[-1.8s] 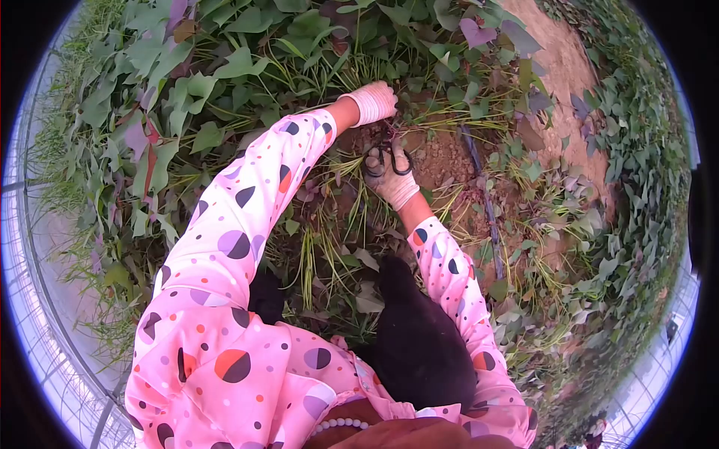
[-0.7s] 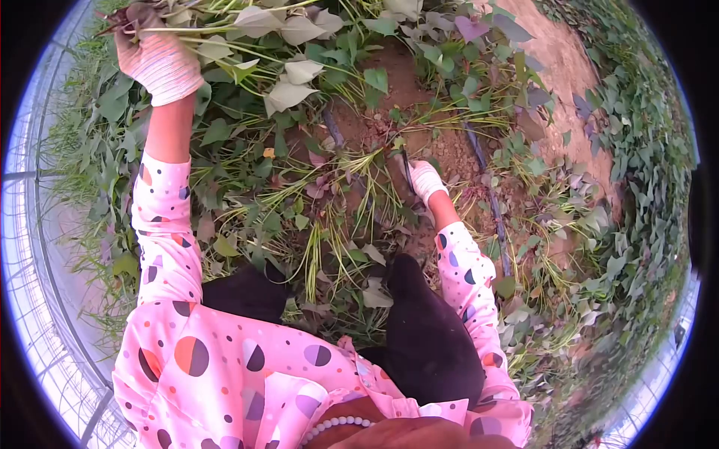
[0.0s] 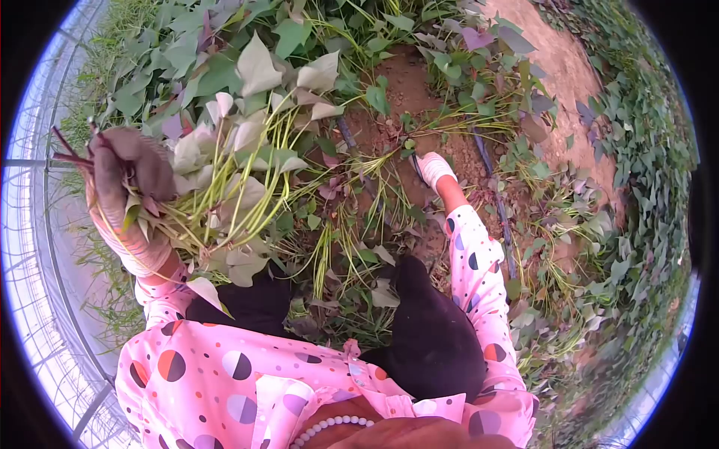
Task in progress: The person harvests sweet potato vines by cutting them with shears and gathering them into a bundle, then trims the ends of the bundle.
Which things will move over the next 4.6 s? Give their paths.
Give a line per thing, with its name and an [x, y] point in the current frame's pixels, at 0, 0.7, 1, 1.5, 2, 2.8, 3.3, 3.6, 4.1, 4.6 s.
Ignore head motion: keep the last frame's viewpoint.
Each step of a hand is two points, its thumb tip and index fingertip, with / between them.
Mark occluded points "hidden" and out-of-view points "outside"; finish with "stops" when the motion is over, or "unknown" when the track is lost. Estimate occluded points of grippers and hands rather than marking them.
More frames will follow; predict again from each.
black shears: [417, 166] [427, 138] [389, 173] [419, 156] [418, 143] [414, 117] [360, 167] [366, 160] [416, 143] [455, 114]
bundle of sweet potato vines: [225, 180] [321, 220] [329, 228] [340, 235] [348, 235] [327, 234] [331, 229] [325, 223] [335, 240] [345, 233]
left hand: [97, 149]/[128, 155] [348, 175]/[347, 172] [362, 186]/[359, 170] [338, 183]/[340, 196] [358, 192]/[357, 211] [345, 196]/[344, 206] [350, 187]/[348, 174] [328, 171]/[328, 170] [350, 215]/[345, 219] [352, 211]/[349, 210]
right hand: [409, 157]/[419, 173] [437, 149]/[442, 141] [367, 192]/[369, 186] [416, 149]/[429, 157] [419, 142]/[432, 144] [433, 116]/[429, 114] [337, 194]/[337, 182] [350, 169]/[349, 168] [412, 137]/[427, 144] [451, 101]/[442, 114]

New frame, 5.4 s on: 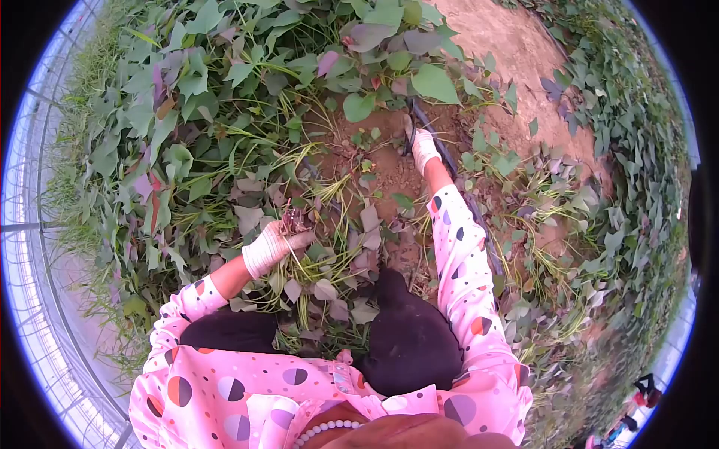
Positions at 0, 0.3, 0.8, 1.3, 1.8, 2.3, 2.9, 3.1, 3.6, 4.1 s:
black shears: [410, 129] [407, 114] [416, 105] [423, 97] [349, 172] [398, 158] [455, 147] [455, 144] [458, 127] [393, 155]
bundle of sweet potato vines: [309, 264] [313, 264] [312, 260] [311, 259] [307, 246] [307, 233] [310, 235] [314, 235] [319, 243] [322, 234]
left hand: [312, 236]/[309, 239] [313, 239]/[311, 239] [313, 237]/[310, 238] [314, 236]/[310, 238] [310, 214]/[309, 202] [282, 199]/[286, 201] [292, 209]/[294, 221] [296, 212]/[299, 224] [307, 230]/[306, 227] [308, 216]/[302, 212]
right hand: [404, 115]/[397, 135] [403, 102]/[393, 115] [395, 98]/[393, 105] [425, 106]/[430, 99] [347, 183]/[358, 175] [390, 145]/[381, 150] [457, 129]/[442, 144] [452, 134]/[444, 144] [470, 140]/[468, 140] [391, 155]/[399, 145]

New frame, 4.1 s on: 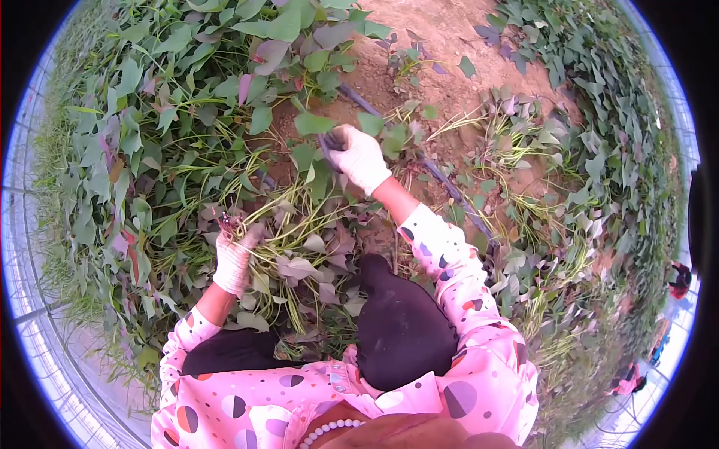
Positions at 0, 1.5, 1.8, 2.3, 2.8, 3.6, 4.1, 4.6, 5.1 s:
black shears: [327, 146] [438, 166] [440, 159] [419, 124] [344, 177] [424, 154] [383, 191] [289, 205] [300, 186]
bundle of sweet potato vines: [279, 241] [290, 260] [289, 258] [299, 261] [303, 252] [279, 266] [277, 271] [265, 277] [275, 286]
left hand: [260, 228]/[255, 226] [264, 242]/[266, 245] [265, 242]/[266, 249] [268, 245]/[270, 251] [279, 234]/[280, 230] [264, 250]/[263, 247] [270, 260]/[268, 259] [252, 248]/[253, 244] [274, 271]/[270, 265]
right hand: [325, 147]/[331, 134] [430, 165]/[444, 173] [434, 160]/[441, 164] [433, 128]/[430, 122] [339, 189]/[342, 179] [416, 164]/[416, 156] [387, 199]/[390, 186] [283, 224]/[288, 222] [302, 192]/[315, 180]

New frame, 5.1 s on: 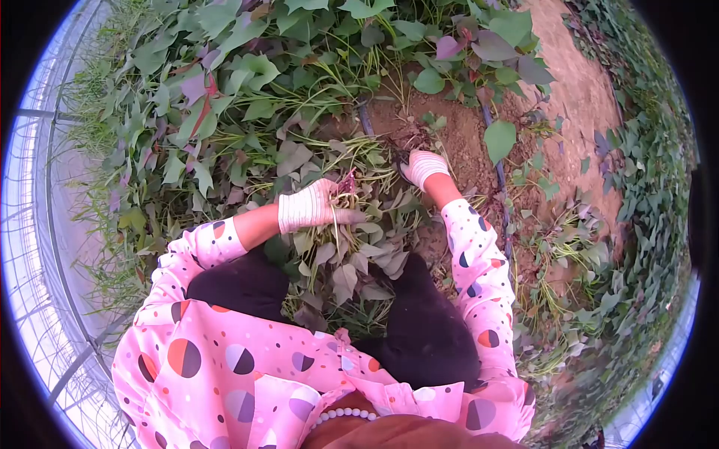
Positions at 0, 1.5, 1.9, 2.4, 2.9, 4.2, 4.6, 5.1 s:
black shears: [401, 157] [408, 159] [419, 147] [421, 146] [418, 151] [345, 172] [430, 176] [426, 166]
bundle of sweet potato vines: [348, 236] [331, 238] [331, 238] [331, 242] [326, 242] [323, 217] [325, 223] [328, 223]
left hand: [360, 221]/[354, 212] [352, 235]/[347, 224] [351, 235]/[344, 225] [348, 240]/[351, 228] [345, 246]/[337, 234] [329, 175]/[336, 173] [330, 191]/[332, 185] [339, 202]/[337, 194]
right hand: [401, 163]/[415, 161] [414, 168]/[426, 162] [426, 156]/[439, 150] [425, 150]/[438, 145] [404, 150]/[420, 155] [337, 188]/[337, 190] [428, 177]/[443, 180] [430, 172]/[434, 170]

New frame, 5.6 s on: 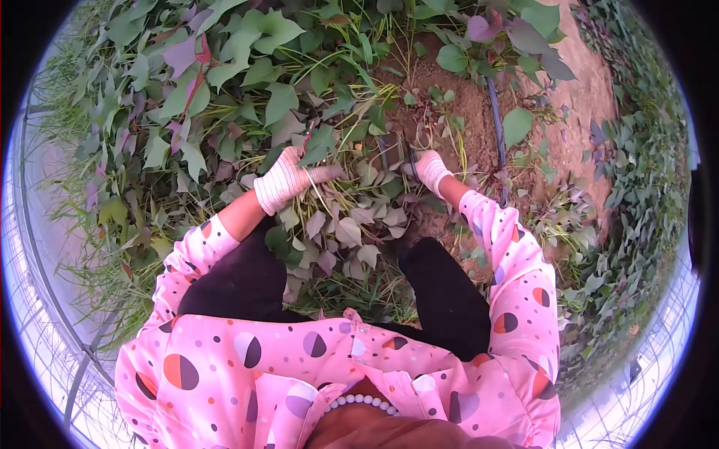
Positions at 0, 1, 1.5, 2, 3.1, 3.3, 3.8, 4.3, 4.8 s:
black shears: [412, 163] outside outside outside outside outside hidden outside outside
bundle of sweet potato vines: [337, 202] outside outside outside [303, 433] [303, 440] [295, 442] [289, 442] [287, 427]
left hand: [335, 174]/[334, 166] outside outside outside outside outside outside outside outside
right hand: [408, 168]/[415, 167] outside outside outside outside outside outside outside outside/[212, 416]

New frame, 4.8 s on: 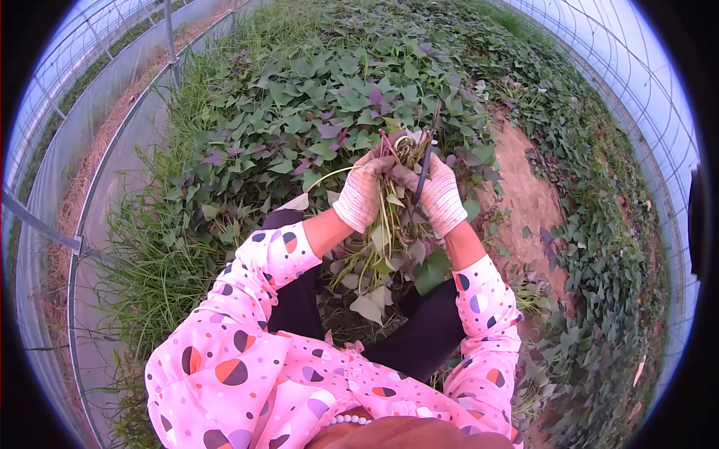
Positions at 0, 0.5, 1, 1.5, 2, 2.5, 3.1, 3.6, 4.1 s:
black shears: [428, 155] [418, 159] [424, 160] [445, 152] [438, 155] [439, 158] [450, 167] [549, 186] [491, 238]
bundle of sweet potato vines: [391, 211] [387, 212] [381, 215] [383, 204] [385, 209] [381, 205] [326, 202] [365, 205] [399, 191]
bunch of leafy vine cuttings: hidden hidden hidden hidden hidden hidden [427, 221] [558, 200] [512, 221]
left hand: [391, 160]/[401, 139] [392, 145]/[412, 141] [401, 154]/[402, 141] [405, 175]/[398, 149] [402, 171]/[400, 150] [389, 163]/[391, 148] [316, 121]/[327, 121] [360, 151]/[364, 152] [395, 157]/[389, 161]
right hand: [395, 170]/[404, 149] [389, 174]/[395, 159] [395, 169]/[399, 149] [410, 155]/[415, 143] [407, 159]/[412, 151] [406, 164]/[412, 154] [441, 181]/[455, 175] [548, 189]/[554, 182] [492, 247]/[493, 241]

